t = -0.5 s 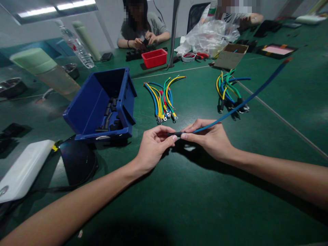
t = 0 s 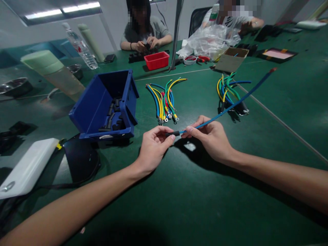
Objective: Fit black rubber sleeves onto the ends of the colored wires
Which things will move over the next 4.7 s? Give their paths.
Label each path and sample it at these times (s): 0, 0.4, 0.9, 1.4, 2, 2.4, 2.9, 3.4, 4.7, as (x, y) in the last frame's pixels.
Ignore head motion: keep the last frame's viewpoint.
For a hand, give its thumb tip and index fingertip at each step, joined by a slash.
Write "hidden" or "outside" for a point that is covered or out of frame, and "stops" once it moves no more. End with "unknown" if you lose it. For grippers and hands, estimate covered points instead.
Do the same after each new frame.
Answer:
blue wire with ring terminal: (231, 107) (229, 108) (228, 109) (228, 111) (223, 115) (223, 118) (213, 114) (219, 113) (189, 95)
black rubber sleeve: (174, 134) (175, 135) (175, 135) (176, 133) (176, 134) (175, 136) (177, 137) (180, 139) (181, 133)
left hand: (178, 137)/(173, 134) (179, 138)/(175, 135) (179, 139)/(175, 135) (178, 138)/(174, 132) (178, 138)/(173, 133) (178, 139)/(174, 135) (181, 141)/(179, 136) (179, 144)/(183, 139) (183, 134)/(179, 137)
right hand: (185, 128)/(191, 131) (184, 130)/(190, 133) (182, 131)/(189, 133) (184, 128)/(191, 131) (185, 129)/(192, 130) (186, 130)/(192, 132) (185, 131)/(190, 129) (184, 135)/(193, 131) (183, 137)/(179, 129)

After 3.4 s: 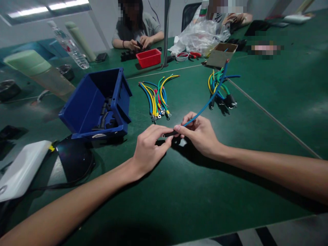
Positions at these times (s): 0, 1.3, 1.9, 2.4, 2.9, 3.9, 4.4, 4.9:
blue wire with ring terminal: (206, 106) (178, 90) (195, 74) (226, 82) (221, 84) hidden hidden hidden
black rubber sleeve: (171, 133) (172, 127) (196, 101) (217, 102) (216, 104) hidden hidden hidden
left hand: (170, 138)/(175, 133) (174, 128)/(170, 132) (197, 101)/(195, 104) (219, 101)/(217, 104) (217, 102)/(216, 105) (111, 113)/(110, 110) unknown
right hand: (174, 128)/(183, 125) (173, 131)/(170, 124) (180, 173)/(176, 174) (177, 175)/(169, 171) (177, 174)/(170, 171) (185, 148)/(182, 146) (184, 138)/(182, 140) (184, 138)/(183, 141)

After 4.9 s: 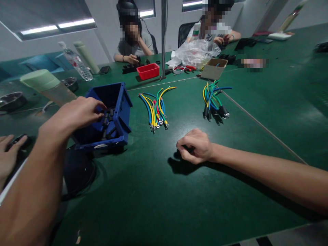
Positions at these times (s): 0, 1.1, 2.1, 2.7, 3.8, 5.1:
black rubber sleeve: (100, 109) (178, 144) (180, 153) (180, 152) hidden (154, 124)
yellow-green wire with ring terminal: (157, 103) (157, 103) (158, 100) (170, 102) (154, 100) (157, 80)
left hand: (100, 117)/(106, 110) (179, 148)/(179, 144) (181, 153)/(181, 150) (181, 152)/(180, 150) (180, 152)/(180, 149) (158, 124)/(158, 124)
right hand: (181, 149)/(179, 151) (182, 130)/(184, 135) (157, 108)/(163, 112) (170, 104)/(170, 101) (154, 106)/(155, 107) (160, 91)/(158, 97)

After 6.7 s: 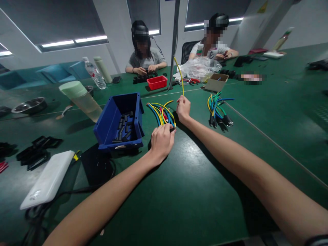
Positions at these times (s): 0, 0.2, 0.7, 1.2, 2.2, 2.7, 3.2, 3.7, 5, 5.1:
black rubber sleeve: (172, 129) (173, 134) (175, 145) (174, 141) (175, 142) (176, 142) (178, 143) (182, 147) stops
yellow-green wire with ring terminal: (179, 88) (180, 91) (210, 103) (217, 125) (228, 124) (226, 126) (221, 129) (223, 130) (220, 128) (219, 129)
left hand: (174, 132)/(174, 130) (175, 136)/(175, 136) (178, 148)/(178, 145) (175, 143)/(178, 142) (176, 145)/(177, 142) (176, 145)/(177, 142) (179, 146)/(179, 143) (183, 150)/(183, 148) (184, 152)/(187, 144) (184, 152)/(187, 145)

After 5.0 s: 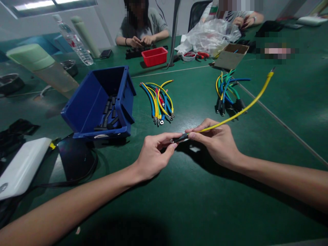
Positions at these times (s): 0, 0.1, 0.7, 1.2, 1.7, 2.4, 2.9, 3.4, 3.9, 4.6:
black rubber sleeve: (180, 138) (181, 138) (181, 138) (183, 141) (184, 143) (181, 147) (184, 150) (185, 144) (184, 144) (183, 146)
yellow-green wire with ring terminal: (235, 116) (233, 117) (225, 121) (255, 104) (242, 101) (244, 112) (239, 120) (240, 120) (234, 123) (229, 111)
left hand: (179, 145)/(184, 136) (179, 146)/(184, 136) (176, 143)/(182, 139) (182, 142)/(183, 142) (184, 144)/(183, 144) (181, 146)/(181, 146) (180, 151)/(184, 149) (181, 150)/(185, 148) stops
right hand: (188, 134)/(194, 134) (188, 134)/(194, 134) (186, 136)/(193, 136) (187, 134)/(191, 131) (184, 141)/(186, 138) (183, 147)/(180, 142) (182, 150)/(186, 146) (184, 147)/(183, 142) (184, 148)/(184, 143) (183, 144)/(186, 145)

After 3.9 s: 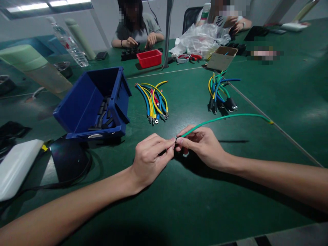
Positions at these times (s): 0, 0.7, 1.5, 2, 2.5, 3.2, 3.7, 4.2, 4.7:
black rubber sleeve: (177, 141) (176, 143) (179, 144) (178, 142) (178, 142) (179, 146) (174, 147) stops
yellow-green wire with ring terminal: (221, 118) (217, 108) (207, 109) (208, 109) (211, 108) (201, 109) (202, 112) stops
left hand: (173, 147)/(180, 144) (175, 146)/(180, 146) (179, 154)/(181, 144) (177, 150)/(179, 142) (178, 149)/(181, 141) (174, 154)/(183, 152) (172, 151)/(176, 152) (172, 152)/(173, 155) (169, 150)/(171, 153)
right hand: (176, 144)/(177, 140) (176, 141)/(179, 142) (180, 135)/(185, 129) (179, 135)/(185, 129) (179, 134)/(186, 128) (178, 141)/(182, 131) (176, 143)/(181, 133) stops

